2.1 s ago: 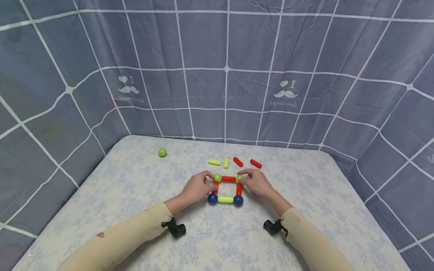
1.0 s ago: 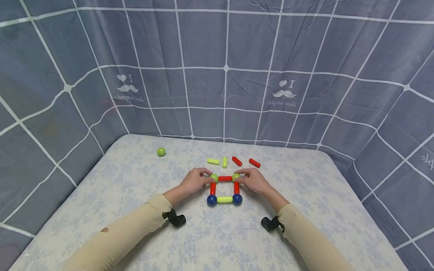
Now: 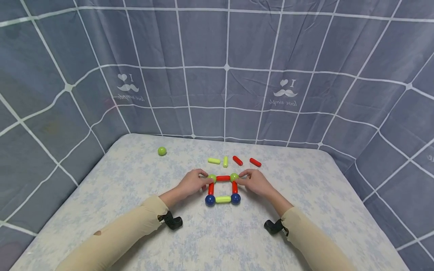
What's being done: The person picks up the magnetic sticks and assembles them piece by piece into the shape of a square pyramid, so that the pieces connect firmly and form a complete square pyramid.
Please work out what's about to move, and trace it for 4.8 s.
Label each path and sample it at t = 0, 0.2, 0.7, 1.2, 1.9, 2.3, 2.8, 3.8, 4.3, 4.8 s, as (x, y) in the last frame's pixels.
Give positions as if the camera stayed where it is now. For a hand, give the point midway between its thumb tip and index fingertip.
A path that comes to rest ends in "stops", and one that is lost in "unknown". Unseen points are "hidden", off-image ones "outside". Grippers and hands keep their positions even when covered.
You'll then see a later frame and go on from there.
left hand: (209, 180) (208, 190) (207, 191) (207, 191) (206, 187) (205, 174) (206, 163) (211, 161) (207, 165) (205, 164)
right hand: (234, 181) (234, 187) (235, 190) (235, 191) (231, 180) stops

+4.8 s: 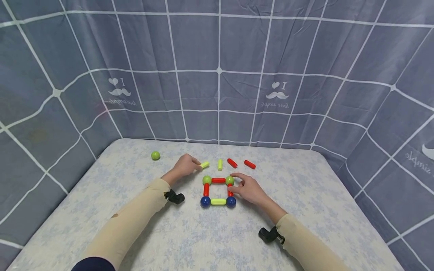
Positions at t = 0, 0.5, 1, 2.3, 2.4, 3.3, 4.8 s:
yellow-green magnetic stick: (204, 165) (201, 166) (203, 175) (209, 191) (209, 191) (208, 192) (206, 193)
left hand: (199, 168) (197, 169) (200, 178) (206, 194) (206, 194) (207, 195) (200, 180)

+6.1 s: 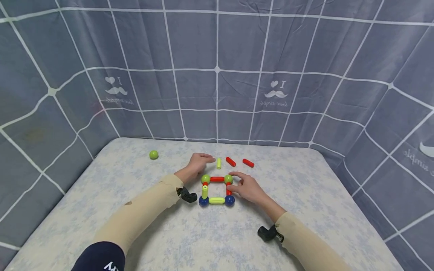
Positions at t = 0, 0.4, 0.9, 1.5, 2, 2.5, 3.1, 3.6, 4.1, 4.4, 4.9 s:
yellow-green magnetic stick: (219, 163) (219, 163) (219, 163) (218, 164) (218, 163) (217, 163) (212, 165) (212, 166) (210, 165) stops
left hand: (212, 159) (214, 162) (215, 163) (215, 165) (214, 167) (211, 168) (206, 169) stops

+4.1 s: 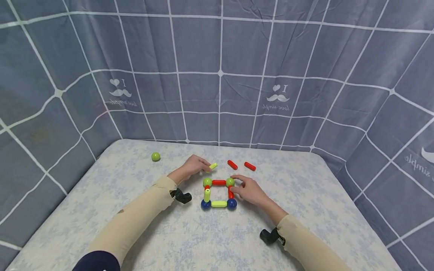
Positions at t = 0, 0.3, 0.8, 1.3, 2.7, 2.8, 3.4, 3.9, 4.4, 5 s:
yellow-green magnetic stick: (212, 167) (210, 168) (210, 168) (209, 172) stops
left hand: (209, 169) (208, 169) (208, 170) (207, 173) (205, 176) (206, 176) (201, 178) (205, 190) stops
right hand: (227, 184) (227, 184) (227, 184) (227, 184) (227, 184) (227, 184) (227, 184) (227, 184) (229, 183) (243, 172)

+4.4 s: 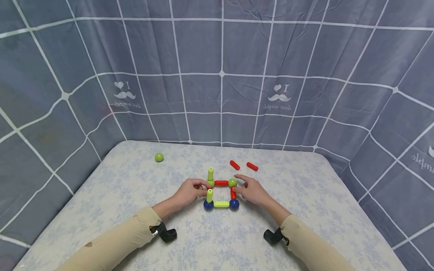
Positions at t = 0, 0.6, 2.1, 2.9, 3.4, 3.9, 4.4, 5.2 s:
red magnetic stick: (252, 166) (252, 166) (252, 167) (251, 171) (250, 171) (242, 170) (235, 171) (230, 173)
right hand: (231, 183) (245, 172) (251, 169) (252, 174) (251, 174) (241, 174) (234, 174) (230, 176)

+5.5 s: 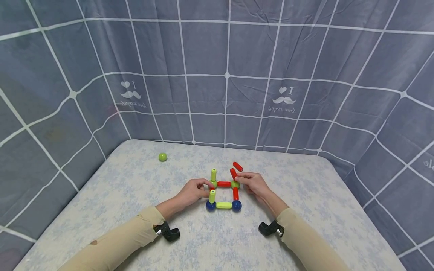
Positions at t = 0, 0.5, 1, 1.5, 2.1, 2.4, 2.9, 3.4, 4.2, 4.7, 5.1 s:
red magnetic stick: (238, 166) (238, 166) (238, 166) (238, 166) (238, 166) (238, 166) (238, 166) (238, 166) (238, 166) (239, 168) (245, 174)
right hand: (233, 178) (232, 178) (232, 178) (231, 178) (232, 179) (232, 180) (232, 180) (235, 176) (238, 166) (239, 172) (246, 178)

